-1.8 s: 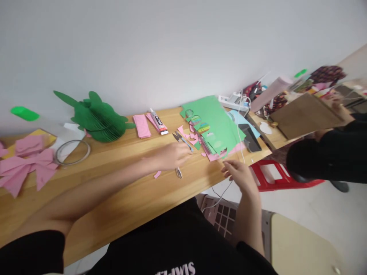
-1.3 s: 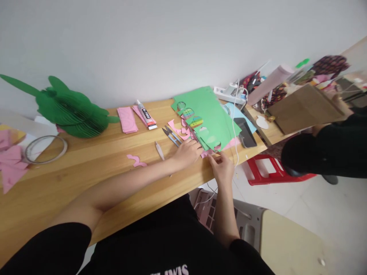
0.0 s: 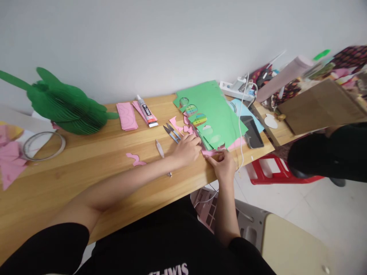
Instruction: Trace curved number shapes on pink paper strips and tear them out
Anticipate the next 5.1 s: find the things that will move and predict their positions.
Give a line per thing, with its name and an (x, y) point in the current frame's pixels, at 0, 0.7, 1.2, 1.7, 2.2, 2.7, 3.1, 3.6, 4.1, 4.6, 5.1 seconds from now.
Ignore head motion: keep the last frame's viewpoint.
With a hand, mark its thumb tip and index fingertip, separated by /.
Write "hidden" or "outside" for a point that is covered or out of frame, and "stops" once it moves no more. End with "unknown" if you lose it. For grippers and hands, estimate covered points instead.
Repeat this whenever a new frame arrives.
right hand: (204, 151)/(215, 154) (209, 154)/(219, 163) (211, 163)/(209, 159) (210, 165)/(208, 159) (207, 157)/(210, 154) (203, 154)/(212, 161) (204, 152)/(210, 154) (206, 154)/(213, 163) (215, 152)/(211, 150) stops

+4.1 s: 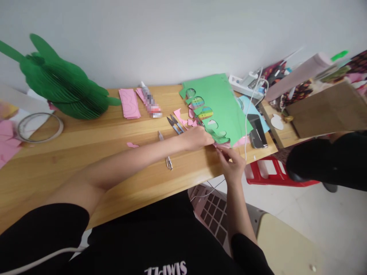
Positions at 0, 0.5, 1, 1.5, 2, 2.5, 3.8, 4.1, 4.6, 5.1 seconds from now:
left hand: (206, 140)/(206, 145) (205, 139)/(205, 145) (206, 140)/(205, 145) (207, 140)/(205, 145) (214, 141)/(211, 145) (214, 142)/(214, 143) (213, 148)/(209, 147) (213, 143)/(208, 145) (212, 145)/(210, 146) (212, 149)/(218, 148)
right hand: (218, 149)/(215, 146) (219, 150)/(215, 149) (219, 150)/(215, 149) (219, 151)/(214, 149) (220, 152)/(214, 149) (220, 152)/(214, 148) (217, 154)/(214, 150) (217, 150)/(216, 149) (219, 142)/(227, 144) (220, 142)/(227, 139)

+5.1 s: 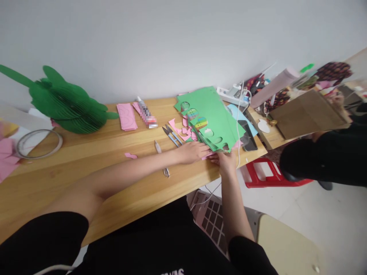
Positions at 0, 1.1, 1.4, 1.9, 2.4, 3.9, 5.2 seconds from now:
white charging cable: (237, 130) (237, 130) (237, 130) (237, 130) (244, 131) (224, 143) (224, 136)
right hand: (213, 148)/(220, 145) (216, 146)/(222, 139) (215, 147)/(224, 139) (218, 148)/(226, 143) (224, 154)/(229, 152) (212, 162)/(214, 170) (225, 151)/(232, 153)

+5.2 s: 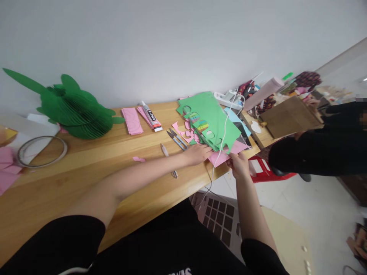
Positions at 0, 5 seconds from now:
right hand: (226, 151)/(232, 152) (232, 146)/(234, 147)

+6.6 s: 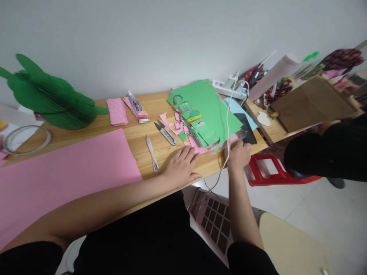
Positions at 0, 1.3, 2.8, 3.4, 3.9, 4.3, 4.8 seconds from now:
left hand: (202, 175)/(197, 154) (201, 176)/(197, 155) (195, 169)/(194, 153) stops
right hand: (227, 141)/(236, 142) (228, 141)/(235, 136) (201, 153)/(198, 151) stops

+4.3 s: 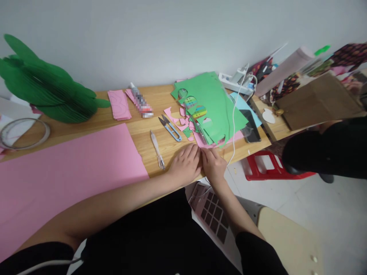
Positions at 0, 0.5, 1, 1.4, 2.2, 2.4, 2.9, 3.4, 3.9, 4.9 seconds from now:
right hand: (203, 150)/(200, 149) (204, 152)/(201, 149) (204, 151)/(203, 146) (204, 150)/(201, 145) (204, 149)/(202, 147) (205, 149)/(202, 148) (206, 150)/(202, 150) (206, 156)/(201, 148) (206, 159)/(206, 150) (217, 144)/(215, 135)

